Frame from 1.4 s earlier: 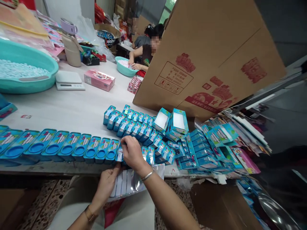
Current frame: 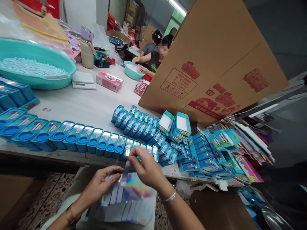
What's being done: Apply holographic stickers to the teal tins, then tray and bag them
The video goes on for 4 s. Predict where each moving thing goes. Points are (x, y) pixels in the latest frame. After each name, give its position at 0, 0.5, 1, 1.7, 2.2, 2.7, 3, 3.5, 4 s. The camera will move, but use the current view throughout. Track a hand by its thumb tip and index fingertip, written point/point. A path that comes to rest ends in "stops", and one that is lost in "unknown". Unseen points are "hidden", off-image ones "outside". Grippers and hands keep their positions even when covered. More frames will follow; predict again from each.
holographic sticker sheet: (126, 201) (124, 188) (121, 189) (123, 213) (112, 201) (116, 188) (118, 183) (117, 191) (119, 213)
holographic sticker: (126, 172) (119, 151) (120, 147) (121, 145) stops
holographic sticker: hidden hidden hidden (121, 201) (117, 180) (108, 153) (110, 147) (113, 142) (113, 142)
left hand: (119, 173)/(123, 170) (120, 156)/(120, 168) (120, 153)/(120, 164) (130, 178)/(121, 185) (116, 168)/(112, 171) (109, 158)/(115, 165) (111, 152)/(116, 162) (116, 162)/(115, 165) (125, 176)/(116, 186)
right hand: (131, 157)/(130, 163) (123, 142)/(121, 144) (121, 139)/(120, 137) (132, 189)/(128, 185) (126, 176)/(122, 178) (113, 142)/(113, 145) (113, 139)/(112, 140) (119, 140)/(117, 133) (131, 186)/(128, 180)

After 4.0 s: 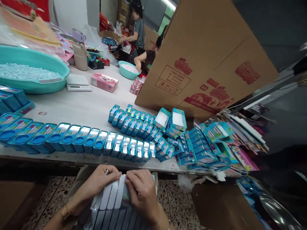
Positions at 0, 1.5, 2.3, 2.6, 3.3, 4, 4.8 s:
holographic sticker sheet: (118, 206) (105, 177) (106, 206) (112, 206) (103, 205) (91, 188) (98, 187)
holographic sticker: (120, 191) (97, 144) (101, 141) stops
holographic sticker: hidden hidden (112, 201) (114, 201) (108, 190) (85, 148) (91, 140)
left hand: (122, 172)/(115, 181) (97, 153)/(99, 161) (111, 182)/(106, 190) (121, 184)/(123, 187) (113, 172)/(115, 182) (80, 153)/(92, 160) (94, 160)/(97, 161)
right hand: (129, 180)/(125, 175) (100, 136)/(99, 138) (125, 194)/(122, 188) (130, 190)/(125, 188) (118, 179)/(112, 178) (88, 137)/(89, 141) (95, 139)/(91, 134)

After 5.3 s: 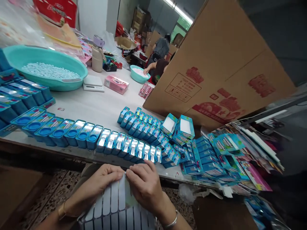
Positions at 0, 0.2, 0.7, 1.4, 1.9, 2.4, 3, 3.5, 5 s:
holographic sticker sheet: (118, 208) (119, 207) (104, 198) (104, 191) (93, 183) (95, 178) (100, 182) (109, 207) (90, 177)
holographic sticker: (122, 193) (121, 191) (106, 182) (103, 157) (88, 142) (89, 139) (94, 135) stops
holographic sticker: hidden hidden hidden hidden hidden hidden hidden (113, 192) (74, 133)
left hand: (125, 174)/(123, 185) (123, 173)/(119, 184) (110, 165)/(111, 176) (99, 165)/(104, 155) (86, 146)/(91, 157) (88, 144)/(91, 153) (93, 151)/(96, 154) (119, 172)/(121, 186) (79, 142)/(83, 151)
right hand: (132, 177)/(125, 172) (130, 176)/(126, 176) (117, 168)/(111, 168) (107, 144)/(106, 149) (90, 129)/(93, 134) (95, 130)/(93, 132) (99, 127)/(97, 123) (126, 175)/(122, 171) (87, 128)/(85, 130)

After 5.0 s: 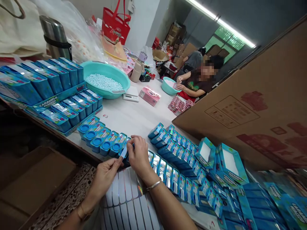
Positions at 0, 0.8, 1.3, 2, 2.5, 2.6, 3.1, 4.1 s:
holographic sticker sheet: (129, 203) outside outside outside outside outside (125, 212) (125, 212)
holographic sticker: (124, 152) (139, 162) (139, 162) (139, 162) (139, 162) (139, 162) hidden hidden
holographic sticker: hidden outside outside outside outside (161, 209) (117, 157) (118, 146)
left hand: (123, 158)/(123, 167) (146, 213)/(140, 216) outside outside (143, 192)/(142, 187) (141, 198)/(140, 180) (115, 162)/(118, 172) (116, 158)/(117, 167)
right hand: (130, 144)/(128, 145) (155, 221)/(151, 210) outside outside (183, 210)/(182, 218) (166, 188)/(166, 194) (122, 145)/(121, 149) (126, 138)/(125, 134)

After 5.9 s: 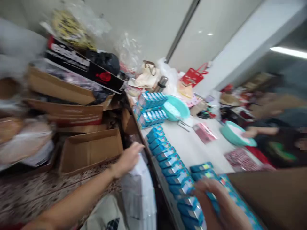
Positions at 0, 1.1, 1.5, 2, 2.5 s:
holographic sticker sheet: (138, 192) (156, 160) (157, 164) (157, 184) outside
holographic sticker: hidden (162, 142) (162, 144) (170, 144) hidden
left hand: (141, 158)/(148, 152) (159, 146)/(157, 158) (161, 147)/(157, 158) (156, 152)/(148, 161) outside/(216, 226)
right hand: (193, 182)/(191, 184) (168, 140)/(166, 141) (166, 142)/(166, 141) (189, 150)/(192, 143) outside

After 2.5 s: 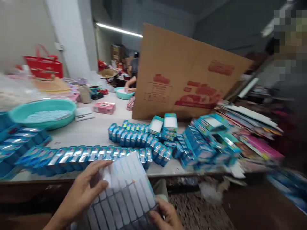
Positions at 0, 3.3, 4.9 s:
row of teal tins: (91, 157) (103, 154) (113, 136)
teal display tray: (156, 125) (156, 125) (145, 126)
left hand: (109, 176)/(109, 160) (44, 147)/(41, 149) (83, 152)/(84, 149)
right hand: (157, 214)/(152, 206) (65, 188)/(58, 170) (143, 134)/(139, 135)

